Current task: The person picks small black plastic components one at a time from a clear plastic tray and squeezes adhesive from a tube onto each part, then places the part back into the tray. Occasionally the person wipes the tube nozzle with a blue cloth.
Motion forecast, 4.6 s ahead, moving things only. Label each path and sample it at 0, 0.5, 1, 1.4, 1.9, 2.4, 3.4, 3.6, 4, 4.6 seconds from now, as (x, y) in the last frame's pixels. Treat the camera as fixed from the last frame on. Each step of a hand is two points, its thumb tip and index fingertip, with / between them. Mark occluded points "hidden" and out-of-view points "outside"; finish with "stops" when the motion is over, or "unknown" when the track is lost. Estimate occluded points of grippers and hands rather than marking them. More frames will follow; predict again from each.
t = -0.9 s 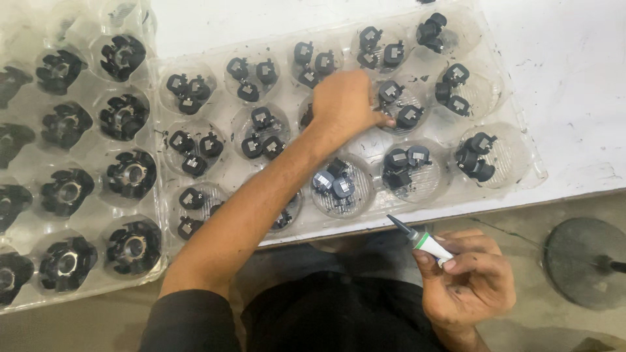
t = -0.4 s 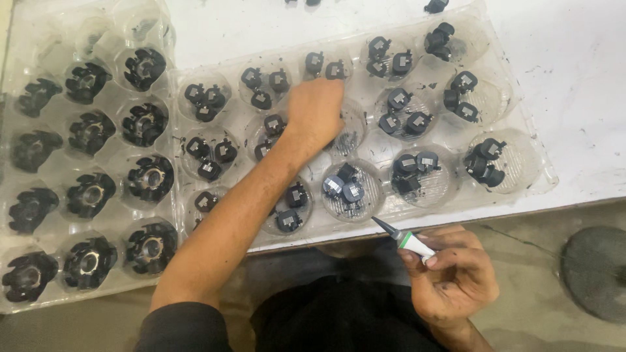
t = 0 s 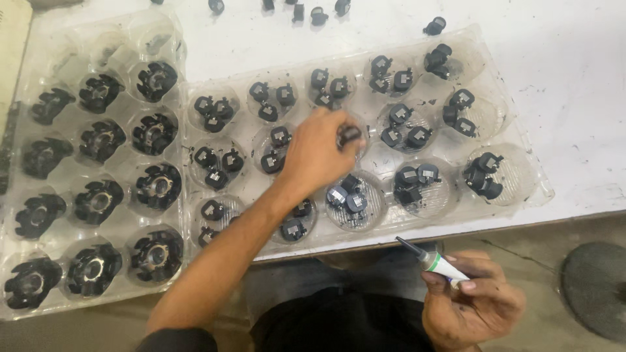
white adhesive tube with nozzle: (438, 265) (391, 266) (377, 279) (370, 284) (371, 285) (385, 275) (380, 271) (378, 270) (394, 264) (410, 274)
small black plastic component: (349, 136) (347, 241) (347, 243) (349, 246) (350, 244) (361, 248) (366, 254) (362, 253) (358, 247) (382, 136)
left hand: (356, 149)/(350, 133) (345, 255)/(323, 221) (329, 255)/(319, 224) (332, 263)/(324, 227) (335, 262)/(327, 225) (342, 267)/(337, 230) (335, 265)/(353, 241) (330, 261)/(352, 240) (334, 258)/(344, 229) (365, 158)/(358, 138)
right hand: (432, 267)/(478, 279) (383, 266)/(418, 278) (380, 277)/(399, 288) (374, 297)/(383, 299) (373, 291)/(385, 299) (378, 277)/(408, 288) (375, 267)/(399, 282) (374, 267)/(396, 281) (389, 265)/(419, 272) (404, 277)/(435, 288)

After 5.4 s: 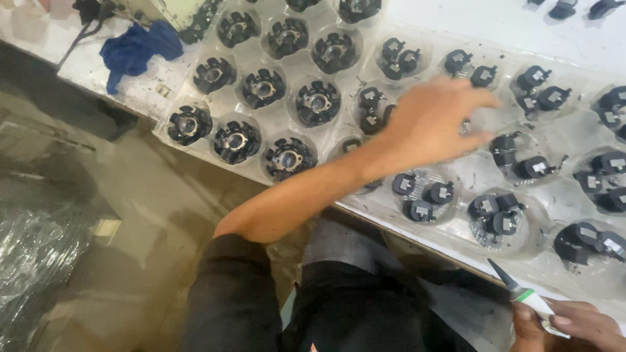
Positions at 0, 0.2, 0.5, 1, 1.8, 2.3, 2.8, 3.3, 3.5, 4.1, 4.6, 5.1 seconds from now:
white adhesive tube with nozzle: (532, 302) (506, 280) (445, 255) (413, 240) (402, 230) (373, 207) (369, 231) (384, 239) (376, 246) (374, 257) (377, 263) (373, 264)
blue cloth: (137, 51) (137, 51) (151, 35) (141, 38) (227, 62) (323, 152) (338, 168) (348, 180) (348, 181) (352, 188) stops
left hand: (481, 137)/(486, 106) (302, 42)/(299, 30) (138, 31)/(136, 22) (130, 50)/(115, 45) (207, 95)/(197, 88) (335, 195)/(317, 174) (353, 223)/(352, 204) (367, 235)/(359, 219) (362, 238)/(355, 221) (363, 242)/(359, 228) (373, 248)/(365, 234) (370, 249)/(362, 235)
right hand: (524, 307)/(553, 324) (500, 286)/(526, 289) (442, 261)/(461, 257) (414, 240)/(418, 231) (394, 232)/(424, 235) (370, 214)/(393, 207) (365, 235)/(378, 222) (380, 246)/(378, 229) (370, 255)/(369, 243) (375, 259)/(372, 250) (384, 257)/(375, 253) (360, 270)/(360, 261)

